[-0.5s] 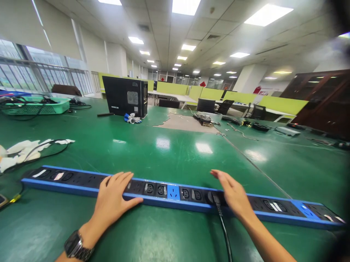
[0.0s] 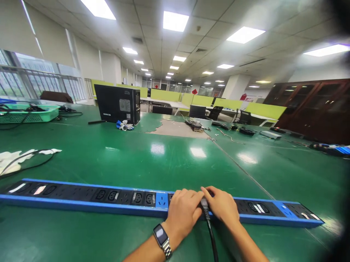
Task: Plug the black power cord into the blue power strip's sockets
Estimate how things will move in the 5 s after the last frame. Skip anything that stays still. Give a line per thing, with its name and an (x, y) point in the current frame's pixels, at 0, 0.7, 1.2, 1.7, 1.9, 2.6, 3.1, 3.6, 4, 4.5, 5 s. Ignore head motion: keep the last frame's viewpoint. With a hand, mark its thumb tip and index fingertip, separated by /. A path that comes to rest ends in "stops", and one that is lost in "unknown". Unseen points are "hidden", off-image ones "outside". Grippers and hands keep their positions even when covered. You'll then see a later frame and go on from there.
black power cord with plug: (208, 221) (106, 221) (112, 221) (116, 226) (116, 225) (115, 218) (164, 221) (163, 226) (162, 223) (203, 225) (208, 224)
left hand: (202, 208)/(206, 196) (118, 198)/(120, 188) (124, 199)/(127, 189) (127, 211)/(122, 180) (125, 208)/(122, 184) (128, 196)/(132, 183) (160, 208)/(164, 186) (155, 209)/(157, 187) (158, 203)/(167, 192) (195, 205)/(201, 196) (198, 204)/(202, 202)
right hand: (203, 188)/(203, 193) (202, 189)/(203, 193) (201, 189)/(203, 193) (143, 168)/(142, 171) (109, 164)/(117, 169) (192, 190)/(192, 193) (189, 186)/(188, 189) (160, 177)/(158, 175) (204, 184)/(203, 189) (206, 184)/(205, 192) (206, 184)/(205, 193)

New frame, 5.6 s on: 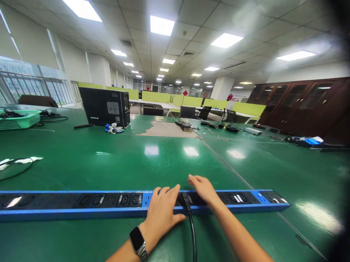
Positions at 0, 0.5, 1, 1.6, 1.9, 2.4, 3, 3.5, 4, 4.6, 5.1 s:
black power cord with plug: (191, 218) (191, 218) (191, 218) (45, 215) (51, 229) (98, 224) (93, 235) (92, 220) (150, 218) (149, 219) (177, 219)
left hand: (181, 213)/(179, 188) (180, 212)/(178, 190) (183, 204)/(192, 196) (72, 177)/(65, 168) (81, 199)/(83, 188) (111, 205)/(114, 193) (96, 209)/(102, 189) (116, 194)/(118, 183) (150, 211)/(152, 189) (144, 212)/(151, 191) (170, 200)/(176, 189)
right hand: (190, 172)/(187, 182) (192, 178)/(189, 183) (192, 185)/(194, 191) (191, 186)/(193, 191) (191, 187)/(194, 191) (186, 185)/(187, 187) (97, 183)/(103, 181) (172, 182)/(175, 187) (170, 178)/(172, 182) (159, 170)/(157, 175) (197, 176)/(191, 180)

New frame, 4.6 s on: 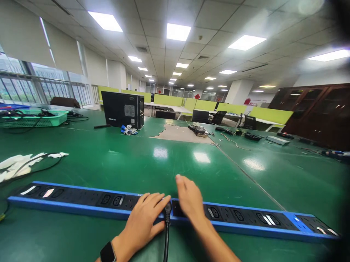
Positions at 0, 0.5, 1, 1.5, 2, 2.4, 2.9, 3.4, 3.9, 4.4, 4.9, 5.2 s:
black power cord with plug: (167, 226) (199, 232) (208, 232) (217, 248) (214, 242) (216, 234) (159, 226) (167, 227) (167, 238) (167, 232) (126, 199) (98, 213)
left hand: (162, 218)/(170, 197) (191, 210)/(197, 198) (202, 211)/(205, 203) (194, 225)/(188, 197) (206, 220)/(211, 204) (210, 204)/(215, 197) (167, 206)/(168, 196) (158, 218)/(158, 188) (155, 216)/(156, 195) (167, 218)/(172, 198) (140, 171)/(134, 160) (124, 189)/(125, 177)
right hand: (179, 176)/(175, 181) (220, 186)/(211, 190) (213, 184)/(206, 192) (187, 183)/(188, 189) (210, 187)/(210, 195) (207, 190)/(209, 199) (207, 189)/(209, 200) (193, 185)/(193, 188) (148, 180)/(151, 180) (186, 184)/(187, 190) (183, 188)/(186, 197) (182, 188)/(186, 197)

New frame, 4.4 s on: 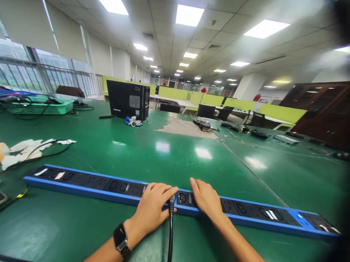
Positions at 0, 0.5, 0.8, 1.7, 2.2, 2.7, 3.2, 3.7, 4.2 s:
black power cord with plug: (171, 219) (134, 186) (107, 197) (128, 211) (124, 228) (128, 213) (118, 193) (170, 217) (173, 219)
left hand: (172, 207)/(177, 189) (148, 160)/(142, 149) (131, 177)/(132, 166) (136, 200)/(131, 172) (127, 192)/(133, 179) (138, 198)/(141, 179) (140, 173)/(137, 161) (174, 198)/(175, 189) (162, 208)/(161, 178)
right hand: (191, 176)/(191, 182) (187, 180)/(190, 189) (187, 180)/(190, 189) (173, 167)/(175, 173) (115, 173)/(122, 173) (195, 177)/(195, 182) (201, 184)/(203, 193) (202, 184)/(203, 193) (198, 177)/(200, 181)

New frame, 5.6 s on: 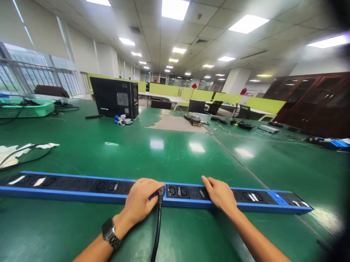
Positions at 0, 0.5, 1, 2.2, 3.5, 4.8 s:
black power cord with plug: (160, 214) (197, 213) (203, 214) (204, 213) (151, 209) (160, 221)
left hand: (156, 194)/(165, 185) (196, 190)/(198, 185) (195, 194)/(201, 187) (183, 207)/(181, 183) (159, 188)/(161, 178) (150, 197)/(153, 177)
right hand: (203, 177)/(205, 189) (203, 176)/(206, 189) (204, 176)/(205, 188) (203, 172)/(200, 176) (206, 179)/(207, 187) (153, 173)/(158, 169)

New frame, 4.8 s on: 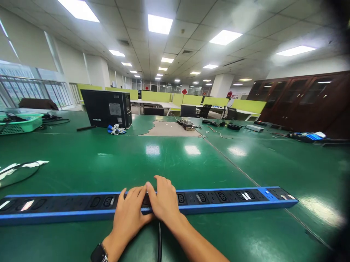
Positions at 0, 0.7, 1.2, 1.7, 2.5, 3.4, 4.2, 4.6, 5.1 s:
black power cord with plug: (160, 232) (120, 192) (91, 222) (113, 219) (112, 227) (107, 200) (158, 216) (158, 221) (159, 214)
left hand: (148, 207)/(151, 186) (143, 179)/(144, 168) (116, 197)/(114, 186) (125, 205)/(124, 189) (115, 210)/(118, 191) (122, 172)/(118, 160) (161, 210)/(155, 180) (147, 206)/(146, 187) (153, 208)/(159, 191)
right hand: (151, 183)/(155, 178) (185, 190)/(188, 194) (185, 191)/(188, 194) (183, 189)/(184, 187) (116, 178)/(119, 186) (181, 190)/(181, 191) (166, 173)/(165, 175) (149, 186)/(151, 191) (161, 179)/(156, 185)

